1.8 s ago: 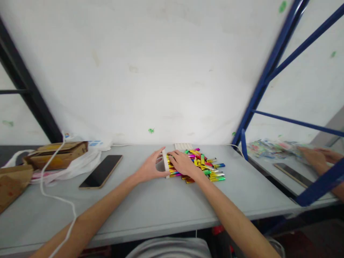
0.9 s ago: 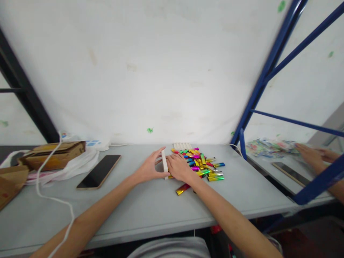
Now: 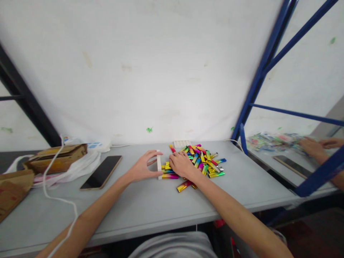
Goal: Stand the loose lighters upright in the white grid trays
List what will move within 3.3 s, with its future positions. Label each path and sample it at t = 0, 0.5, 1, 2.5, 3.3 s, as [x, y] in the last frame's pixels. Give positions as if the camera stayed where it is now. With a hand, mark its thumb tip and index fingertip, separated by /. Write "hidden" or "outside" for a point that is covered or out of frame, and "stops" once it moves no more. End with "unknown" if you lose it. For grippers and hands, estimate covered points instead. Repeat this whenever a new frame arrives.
white grid tray: [159, 165] [151, 162] [154, 154] [170, 145] [169, 144]
left hand: [162, 173]/[163, 155] [153, 170]/[155, 154] [155, 162]/[150, 153] [172, 147]/[171, 141] [178, 145]/[179, 146]
right hand: [170, 159]/[171, 160] [161, 169]/[163, 168] [178, 152]/[178, 152] [200, 138]/[200, 135] [203, 138]/[203, 134]

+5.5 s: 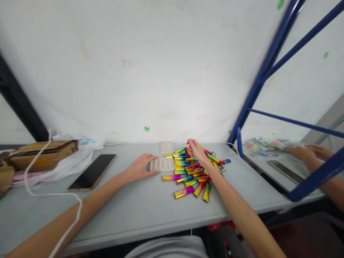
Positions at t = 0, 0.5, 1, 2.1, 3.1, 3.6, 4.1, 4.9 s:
red and gold lighter: [190, 145] [181, 147] [179, 152] [154, 155] stops
pink and gold lighter: hidden hidden hidden hidden hidden [173, 147] [171, 153] [164, 157]
left hand: [159, 171]/[158, 159] [155, 175]/[154, 162] stops
right hand: [188, 139]/[187, 145] [180, 142]/[178, 150] [175, 149]/[179, 157] [151, 156]/[157, 158] [181, 180]/[178, 176] [172, 139]/[172, 144] [164, 150]/[171, 159] [159, 156]/[163, 161]

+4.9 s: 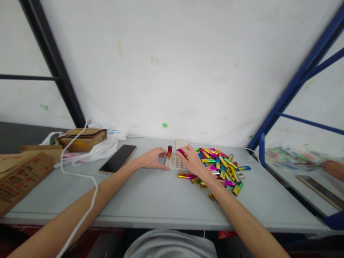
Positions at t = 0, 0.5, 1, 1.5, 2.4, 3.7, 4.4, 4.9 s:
pink and gold lighter: [182, 153] [172, 154] [169, 153] [169, 153] [169, 153] [169, 153] hidden hidden
pink and gold lighter: [187, 176] [187, 176] [187, 176] [183, 172] [185, 151] [176, 156] [169, 155] [169, 155]
right hand: [177, 151]/[180, 157] [170, 153]/[172, 156] [182, 166]/[185, 168] [181, 177]/[182, 173] [181, 150]/[180, 152] [175, 152]/[178, 159] [192, 150]/[192, 153] [224, 195]/[218, 190]

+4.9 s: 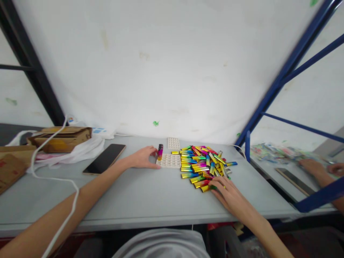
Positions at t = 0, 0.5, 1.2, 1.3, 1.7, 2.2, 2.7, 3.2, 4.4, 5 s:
green and gold lighter: hidden hidden [181, 148] [179, 150] [178, 151] [167, 156] [160, 157] stops
right hand: [213, 190]/[208, 186] [218, 156]/[214, 155] [181, 138]/[179, 152] [179, 139]/[181, 153] [177, 141]/[176, 155] [165, 154]/[165, 153] [160, 156]/[160, 154] [164, 156]/[167, 157] [181, 143]/[178, 149] [173, 151]/[177, 159]

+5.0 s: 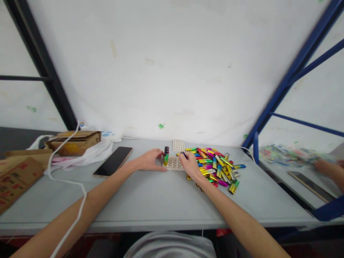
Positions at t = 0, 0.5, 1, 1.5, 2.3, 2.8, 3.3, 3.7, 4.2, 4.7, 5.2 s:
white grid tray: [175, 163] [172, 165] [172, 164] [173, 164] [175, 164] [176, 163] [175, 163] [175, 164] [174, 169] stops
blue and gold lighter: [185, 155] [172, 162] [165, 163] stops
red and gold lighter: hidden hidden hidden hidden [198, 150] [197, 145] [192, 150] [193, 151] [180, 156] [173, 157] [172, 155]
right hand: [179, 153]/[183, 161] [170, 157]/[175, 163] [167, 163]/[168, 165] [168, 164]/[172, 165] [199, 151]/[201, 153] [188, 147]/[184, 154] [182, 147]/[176, 160] [184, 148]/[178, 154] [178, 151]/[181, 159] [172, 158]/[174, 160] [194, 155]/[193, 154]

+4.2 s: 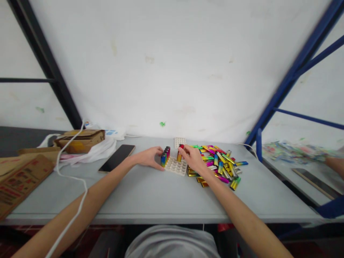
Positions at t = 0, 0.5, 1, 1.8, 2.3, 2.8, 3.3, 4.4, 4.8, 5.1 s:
red and gold lighter: hidden hidden hidden [196, 142] [188, 148] [191, 150] [186, 151] [172, 155] stops
right hand: [179, 148]/[182, 156] [173, 155]/[175, 157] [195, 152]/[194, 151] [195, 141]/[193, 144] [184, 147]/[182, 154] [183, 148]/[178, 155] [178, 149]/[175, 154] [183, 146]/[184, 150] [186, 154]/[183, 151] [186, 153]/[184, 151]

